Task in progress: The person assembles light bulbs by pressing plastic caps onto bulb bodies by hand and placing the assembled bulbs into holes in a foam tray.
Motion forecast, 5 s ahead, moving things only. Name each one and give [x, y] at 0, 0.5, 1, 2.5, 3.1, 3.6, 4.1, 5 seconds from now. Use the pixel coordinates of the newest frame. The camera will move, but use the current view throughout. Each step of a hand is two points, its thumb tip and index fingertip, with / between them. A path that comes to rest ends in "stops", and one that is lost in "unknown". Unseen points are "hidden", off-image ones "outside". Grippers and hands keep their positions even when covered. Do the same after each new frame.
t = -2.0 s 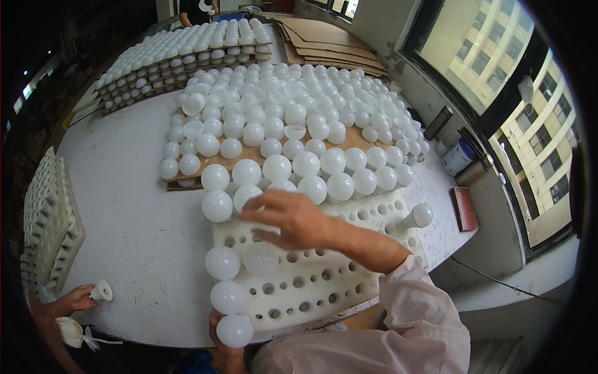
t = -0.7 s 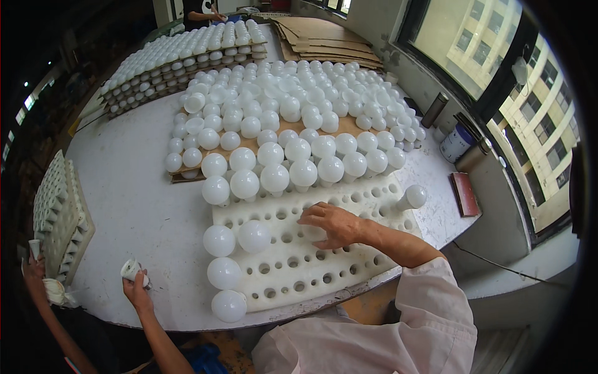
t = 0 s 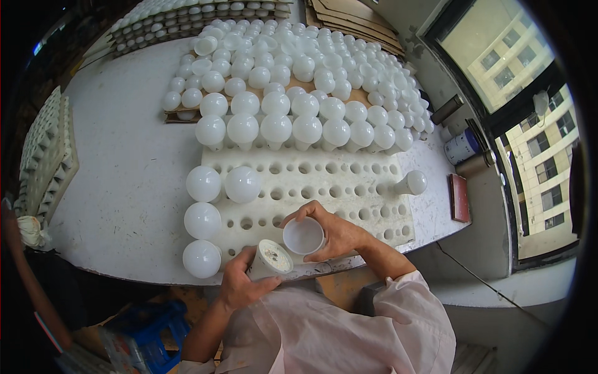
white plastic bulb cap: [304, 236] [300, 246] [290, 264] [294, 216] [243, 220] stops
white LED bulb body: [270, 260] [271, 260] [271, 264] [273, 231] hidden hidden hidden hidden
white plastic bulb cap: hidden hidden hidden hidden hidden [324, 80] [352, 99] [293, 256]
white LED bulb body: hidden hidden hidden [118, 198] [118, 198] [117, 180] [113, 205] [263, 271]
left hand: [279, 280]/[270, 251] [277, 284]/[270, 253] [279, 285]/[273, 257] [261, 259]/[265, 241] [114, 225]/[99, 200] [124, 192]/[107, 175] [119, 212]/[114, 196] [277, 296]/[268, 257]
right hand: [305, 263]/[296, 220] [308, 270]/[282, 237] [296, 285]/[269, 253] [281, 244]/[281, 205] [281, 141]/[276, 116] [316, 92]/[334, 81] [353, 109]/[351, 84] [298, 283]/[269, 239]

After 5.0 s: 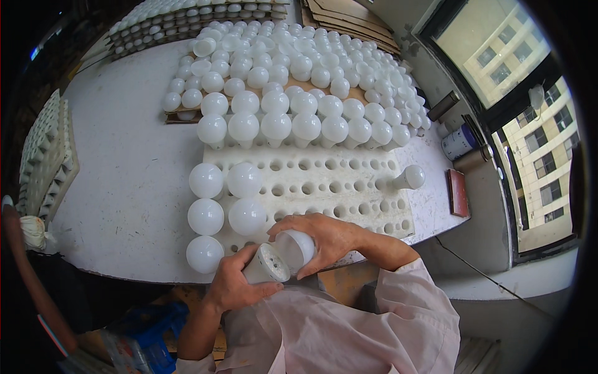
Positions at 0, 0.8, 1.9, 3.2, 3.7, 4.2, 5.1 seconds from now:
white plastic bulb cap: [295, 250] [291, 270] [249, 250] stops
white plastic bulb cap: hidden hidden hidden [353, 79] [309, 250] [299, 273] [324, 239]
white LED bulb body: hidden hidden [135, 190] [143, 267] [276, 275] [274, 280] [293, 254]
left hand: [280, 289]/[270, 251] [284, 287]/[274, 257] [134, 211]/[120, 185] [167, 282]/[155, 244] [289, 299]/[281, 269] [288, 301]/[276, 272] [284, 315]/[262, 280]
right hand: [301, 276]/[272, 233] [279, 284]/[262, 258] [260, 204]/[245, 184] [346, 79]/[352, 69] [313, 276]/[289, 232] [304, 297]/[272, 257] [313, 262]/[313, 228]

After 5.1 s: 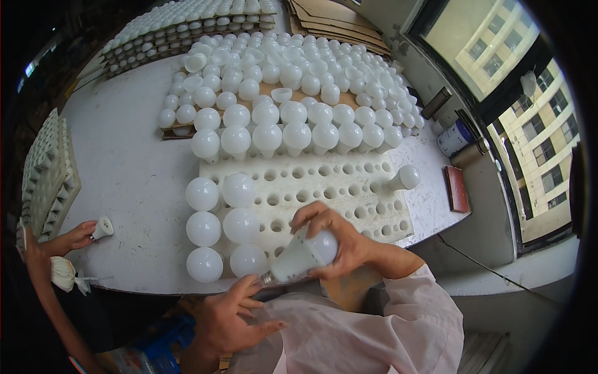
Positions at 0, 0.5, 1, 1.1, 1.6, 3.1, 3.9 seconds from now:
white plastic bulb cap: [320, 246] [276, 188] stops
white plastic bulb cap: [281, 94] [281, 94] [283, 95] [286, 83] hidden [286, 270] [298, 277]
white LED bulb body: [102, 228] [102, 228] [143, 207] [143, 208] [103, 238] [277, 289] [284, 294]
left hand: [284, 322]/[262, 289] [130, 249]/[117, 229] [153, 248]/[142, 224] [158, 245]/[142, 224] [141, 252]/[129, 237] [275, 300]/[262, 270] [292, 299]/[277, 275]
right hand: [311, 269]/[308, 236] [285, 151]/[279, 128] [283, 106]/[280, 87] [286, 97]/[287, 75] [350, 211]/[330, 189] [289, 299]/[259, 249] [289, 298]/[274, 278]

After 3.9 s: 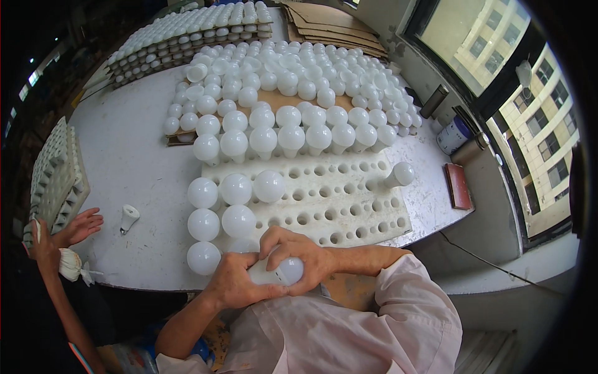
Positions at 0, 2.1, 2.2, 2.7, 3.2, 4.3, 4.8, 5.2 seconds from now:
white plastic bulb cap: [290, 269] [303, 184] stops
white plastic bulb cap: hidden [316, 72] [324, 61] [320, 224] [299, 267] [296, 288] [276, 222] [276, 218]
white LED bulb body: [129, 218] [140, 234] [131, 236] [249, 277] [269, 284] [275, 291] hidden hidden
left hand: [284, 290]/[271, 268] [156, 256]/[143, 246] [152, 255]/[140, 245] [264, 310]/[254, 272] [283, 306]/[275, 278] [295, 308]/[285, 285] [209, 295]/[197, 273] [135, 246]/[122, 229]
right hand: [282, 290]/[266, 268] [315, 83]/[322, 63] [321, 73]/[333, 56] [320, 248]/[308, 201] [306, 294]/[275, 254] [290, 304]/[280, 287] [281, 244]/[264, 222] [307, 103]/[308, 90]

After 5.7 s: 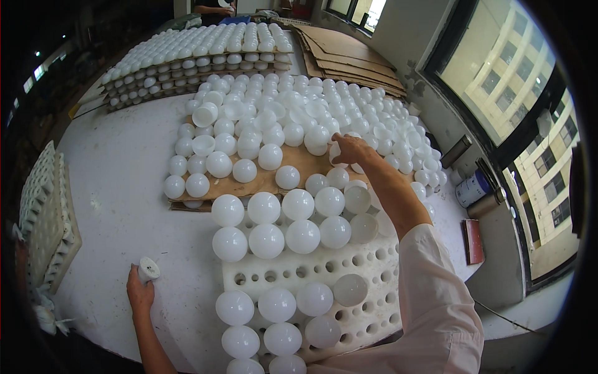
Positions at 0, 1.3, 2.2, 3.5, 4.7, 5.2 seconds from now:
white foam tray: [327, 294] [327, 294] [327, 294] [314, 276] [301, 285] [301, 285]
white plastic bulb cap: [338, 152] outside outside [313, 312] stops
white LED bulb body: [148, 270] outside outside hidden hidden hidden
white plastic bulb cap: hidden hidden hidden hidden [421, 182] [340, 309]
white LED bulb body: hidden hidden hidden [135, 282] [106, 277] outside
left hand: [148, 285]/[134, 264] outside/[300, 371] outside [222, 347]/[206, 332] [116, 279]/[107, 271] outside
right hand: [335, 163]/[335, 140] outside/[308, 362] outside [408, 271]/[401, 271] [432, 197]/[422, 165] [346, 371]/[332, 334]

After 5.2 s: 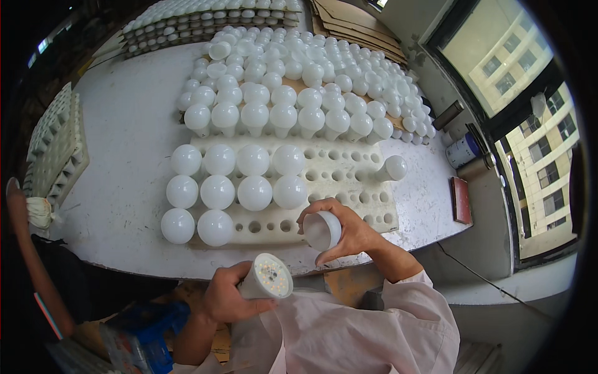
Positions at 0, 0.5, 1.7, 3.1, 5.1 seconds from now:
white plastic bulb cap: [321, 230] [300, 261] [299, 241] [251, 228] [251, 228]
white LED bulb body: [266, 279] [275, 271] [271, 252] hidden hidden
white plastic bulb cap: hidden hidden hidden [329, 64] [303, 273]
white LED bulb body: hidden hidden [73, 208] [135, 164] [296, 272]
left hand: [272, 306]/[266, 274] [283, 293]/[276, 269] [273, 288]/[269, 270] [141, 175]/[127, 161] [302, 280]/[284, 260]
right hand: [318, 266]/[305, 212] [300, 292]/[280, 245] [286, 264]/[283, 233] [326, 73]/[332, 58] [296, 283]/[281, 259]

